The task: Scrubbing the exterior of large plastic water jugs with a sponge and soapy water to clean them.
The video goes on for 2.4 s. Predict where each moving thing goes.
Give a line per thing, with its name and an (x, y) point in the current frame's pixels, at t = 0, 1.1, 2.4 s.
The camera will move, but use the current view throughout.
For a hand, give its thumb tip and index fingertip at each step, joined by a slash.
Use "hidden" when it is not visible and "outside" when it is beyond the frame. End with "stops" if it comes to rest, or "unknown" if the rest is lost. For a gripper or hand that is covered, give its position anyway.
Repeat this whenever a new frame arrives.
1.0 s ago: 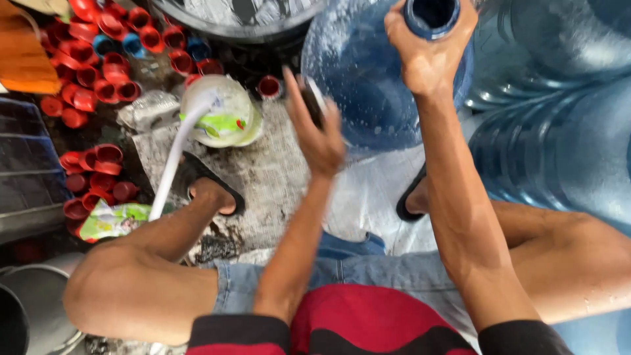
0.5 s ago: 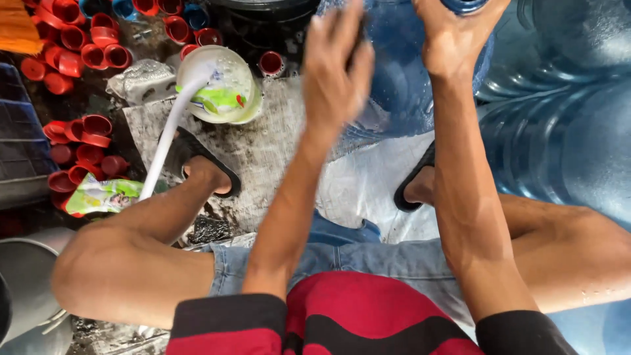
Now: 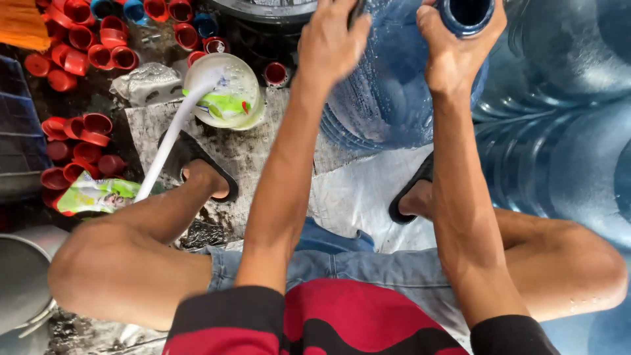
soapy blue water jug: (399, 69) (422, 89) (407, 83)
black and white sponge: (357, 10) (338, 51) (334, 83)
left hand: (370, 24)/(364, 4) (341, 51)/(327, 12) (345, 93)/(332, 54)
right hand: (430, 4)/outside (432, 38)/(452, 19) (414, 40)/(434, 23)

